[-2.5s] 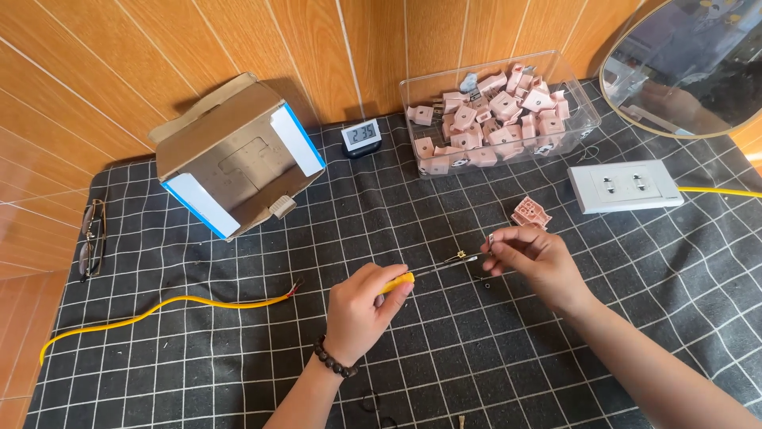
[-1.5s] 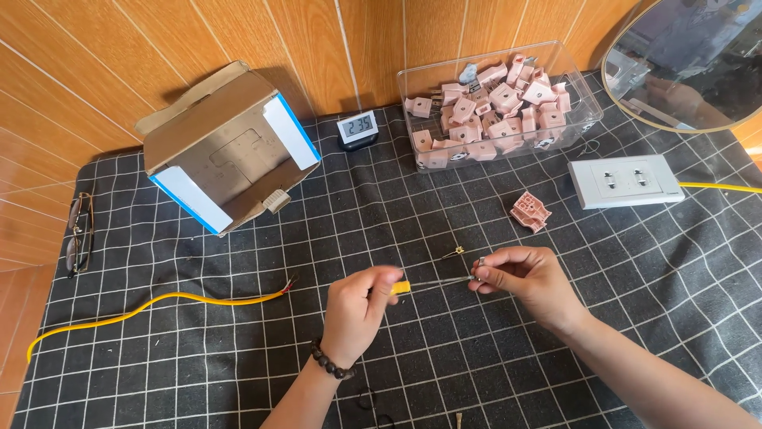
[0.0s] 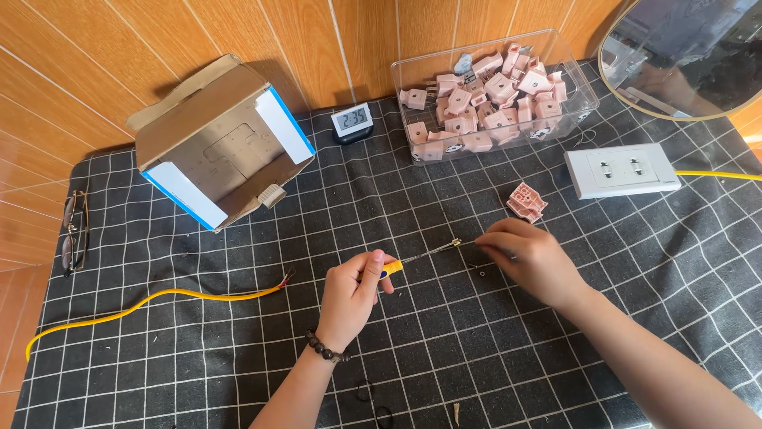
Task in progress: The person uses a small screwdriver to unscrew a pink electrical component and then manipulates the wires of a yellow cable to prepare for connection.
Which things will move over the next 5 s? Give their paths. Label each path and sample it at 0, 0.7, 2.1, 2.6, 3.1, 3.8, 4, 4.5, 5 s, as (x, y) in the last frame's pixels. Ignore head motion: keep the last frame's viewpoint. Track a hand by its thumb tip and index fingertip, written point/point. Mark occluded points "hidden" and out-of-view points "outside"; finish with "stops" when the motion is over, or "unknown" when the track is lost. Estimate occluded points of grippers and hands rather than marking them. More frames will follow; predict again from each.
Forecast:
yellow-handled screwdriver: (398, 266) (399, 267) (411, 275) (410, 275) (406, 280) (406, 277) (405, 276) (409, 282) (429, 306)
metal plug prong: (451, 244) (452, 246) (483, 249) (483, 251) (476, 260) (475, 260) (475, 258) (489, 238) (491, 230)
left hand: (380, 257)/(394, 262) (383, 260)/(396, 261) (412, 278)/(412, 265) (410, 281)/(412, 267) (393, 268)/(408, 268) (394, 264)/(403, 262) (411, 277)/(410, 254) (404, 276)/(410, 275) (340, 264)/(338, 260)
right hand: (484, 247)/(479, 244) (463, 263)/(450, 253) (487, 253)/(479, 245) (487, 254)/(482, 247) (478, 264)/(475, 260) (473, 258)/(471, 254) (472, 257)/(470, 253) (488, 239)/(487, 232) (490, 230)/(491, 223)

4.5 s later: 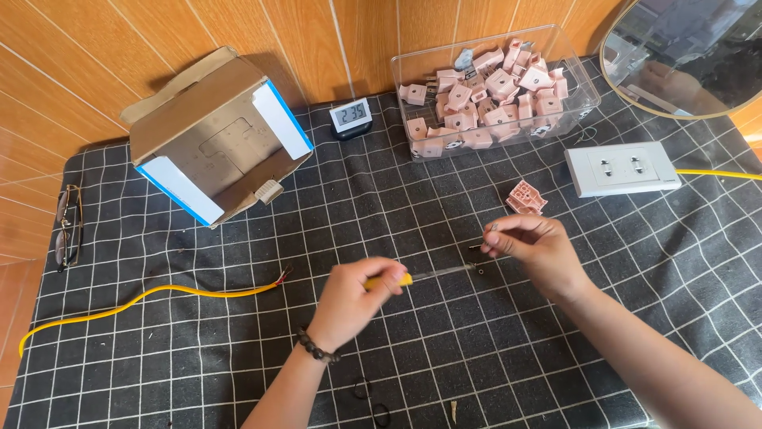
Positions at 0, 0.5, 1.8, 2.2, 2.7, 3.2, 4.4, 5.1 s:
yellow-handled screwdriver: (407, 280) (427, 304) hidden hidden hidden (419, 306) (392, 275) (396, 275)
yellow cable with stripped end: (143, 296) (143, 296) (236, 301) (236, 290) (240, 299) (238, 322) (232, 302) (237, 299)
metal plug prong: (488, 236) (490, 229) (467, 265) (463, 280) (464, 289) (467, 292) (467, 257) (463, 262)
left hand: (402, 274)/(408, 273) (337, 261)/(335, 257) (435, 293)/(455, 293) (437, 295)/(447, 296) (445, 308)/(457, 310) (448, 330)/(452, 317) (383, 272)/(388, 271) (399, 291)/(400, 269)
right hand: (487, 238)/(486, 230) (489, 229)/(490, 221) (472, 266)/(461, 263) (468, 281)/(459, 286) (471, 284)/(460, 280) (471, 295)/(465, 291) (475, 262)/(471, 251) (471, 268)/(467, 259)

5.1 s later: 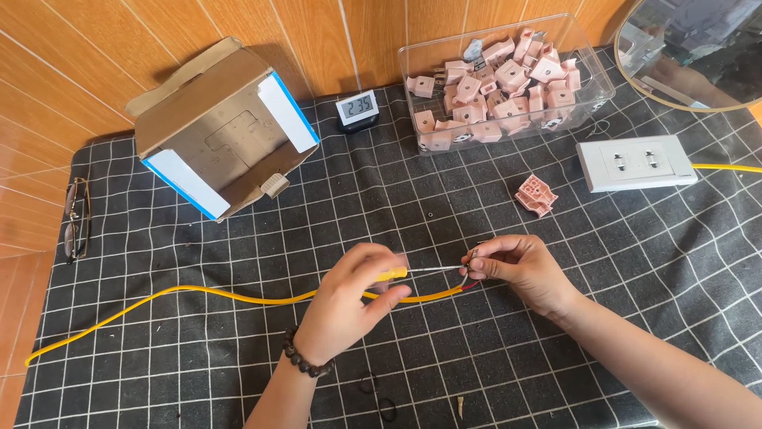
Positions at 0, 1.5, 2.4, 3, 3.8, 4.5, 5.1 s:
yellow-handled screwdriver: (401, 273) (405, 318) (411, 324) (410, 321) (409, 318) (398, 274) (398, 286)
yellow cable with stripped end: (240, 298) (248, 309) (249, 317) (253, 318) (250, 308) (246, 301) (243, 299)
metal plug prong: hidden (492, 236) (485, 242) (486, 238) (489, 249) (479, 252) (476, 267)
metal plug prong: (469, 260) (472, 230) (478, 231) (474, 229) (475, 228) (472, 239) (471, 251)
left hand: (405, 289)/(406, 268) (419, 285)/(412, 287) (425, 286)/(421, 290) (425, 285)/(421, 287) (422, 284)/(417, 283) (393, 288)/(401, 257) (390, 280)/(397, 284)
right hand: (477, 266)/(474, 257) (494, 241)/(487, 227) (496, 241)/(492, 241) (497, 240)/(491, 241) (490, 253)/(488, 247) (482, 259)/(479, 248) (480, 274)/(477, 265)

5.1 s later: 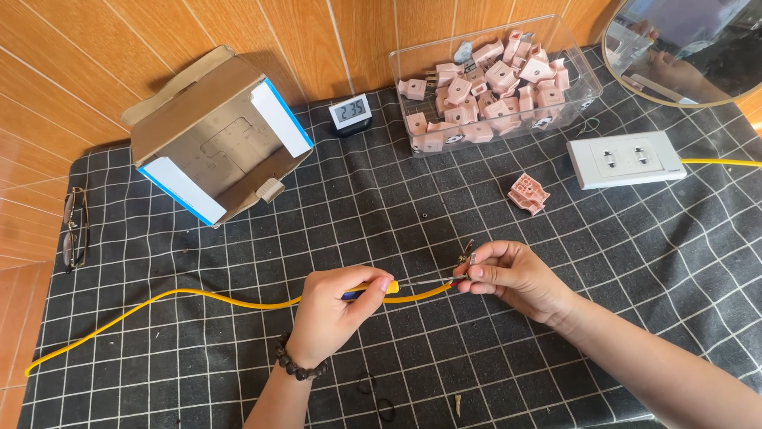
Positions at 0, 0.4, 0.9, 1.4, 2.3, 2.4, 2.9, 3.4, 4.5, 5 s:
yellow-handled screwdriver: (393, 286) (392, 288) (395, 282) (392, 283) (394, 277) (396, 278) (360, 239) (343, 243) stops
yellow cable with stripped end: (240, 303) (242, 304) (242, 300) (240, 299) (243, 296) (241, 297) (237, 295) (237, 297) (240, 326) (246, 333)
pink plug housing base: (526, 192) (526, 192) (526, 192) (526, 192) (526, 192) (526, 192) (526, 192) (526, 192) (481, 238) (477, 248)
metal plug prong: (470, 266) (469, 266) (466, 264) (466, 263) (465, 258) (465, 257) (468, 249) (471, 250) (475, 259) (472, 239)
metal plug prong: (466, 250) (466, 251) (465, 251) (464, 250) (464, 248) (464, 246) (462, 238) (462, 238) (467, 244) (463, 229)
left hand: (385, 281)/(392, 284) (385, 285)/(391, 284) (389, 293)/(391, 251) (381, 277)/(388, 278) (394, 290)/(388, 247) (391, 280)/(391, 264) (351, 245)/(361, 231) (404, 278)/(404, 268) (425, 294)/(445, 281) (420, 290)/(444, 275)
right hand: (475, 273)/(472, 264) (473, 273)/(470, 265) (472, 270)/(466, 263) (471, 270)/(466, 262) (471, 265)/(467, 256) (471, 264)/(468, 255) (470, 248)/(465, 244) (468, 256)/(468, 251) (487, 238)/(474, 226) (466, 260)/(458, 259)

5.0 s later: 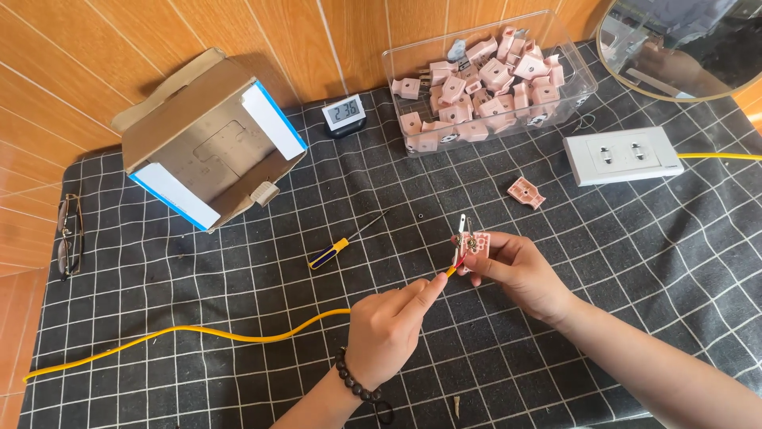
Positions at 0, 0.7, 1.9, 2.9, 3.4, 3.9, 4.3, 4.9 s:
yellow cable with stripped end: (244, 338) (242, 343) (249, 362) (240, 377) (247, 376) stops
pink plug housing base: (475, 248) (470, 253) (465, 260) hidden hidden hidden (449, 290) (452, 291)
pink plug housing cover: (525, 193) (525, 193) (525, 193) (525, 193) (546, 219) (565, 244) (542, 226) (474, 284)
metal plug prong: (461, 229) (461, 237) (460, 246) hidden hidden hidden hidden hidden
left hand: (419, 291)/(442, 276) (416, 297)/(446, 281) (427, 315)/(457, 289) (475, 269)/(465, 252) (539, 212)/(531, 203) (541, 250)/(554, 236) (545, 232)/(547, 223) (466, 301)/(479, 276)
right hand: (464, 260)/(456, 259) (464, 264)/(449, 245) (466, 257)/(445, 247) (437, 291)/(431, 304) (439, 279)/(430, 272) (435, 282)/(431, 296) (443, 277)/(427, 274) (444, 288)/(454, 301)

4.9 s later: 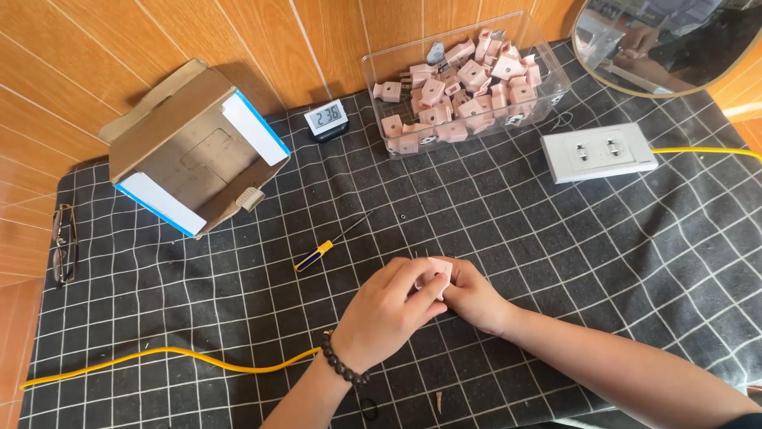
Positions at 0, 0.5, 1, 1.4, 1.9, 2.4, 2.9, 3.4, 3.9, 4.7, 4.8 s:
yellow cable with stripped end: (230, 367) (232, 362) (234, 359) (234, 357) (233, 351) (221, 354) (222, 350) (219, 346) (223, 340) (202, 343) (202, 345)
pink plug housing base: (428, 286) (429, 286) (432, 280) (434, 279) (433, 277) (418, 367) (420, 350) (427, 294) (432, 279) (391, 267) (399, 272)
pink plug housing cover: (437, 276) (423, 282) (427, 274) (428, 275) (430, 281) (417, 361) (420, 343) (426, 293) (430, 279) (388, 267) (396, 273)
left hand: (439, 294)/(447, 270) (437, 309)/(431, 270) (434, 298)/(438, 271) (435, 292)/(437, 271) (431, 290)/(431, 257) (445, 254)/(433, 221) (417, 282)/(413, 283) (399, 266)/(400, 263) (423, 290)/(422, 282) (389, 269)/(366, 261) (403, 274)/(380, 264)
right hand: (420, 282)/(430, 294) (424, 276)/(415, 287) (421, 274)/(411, 276) (435, 274)/(413, 268) (408, 296)/(404, 288) (415, 373)/(394, 350) (412, 368)/(396, 338) (411, 313)/(403, 287) (418, 301)/(423, 244) (419, 280)/(418, 278) (422, 279)/(421, 277)

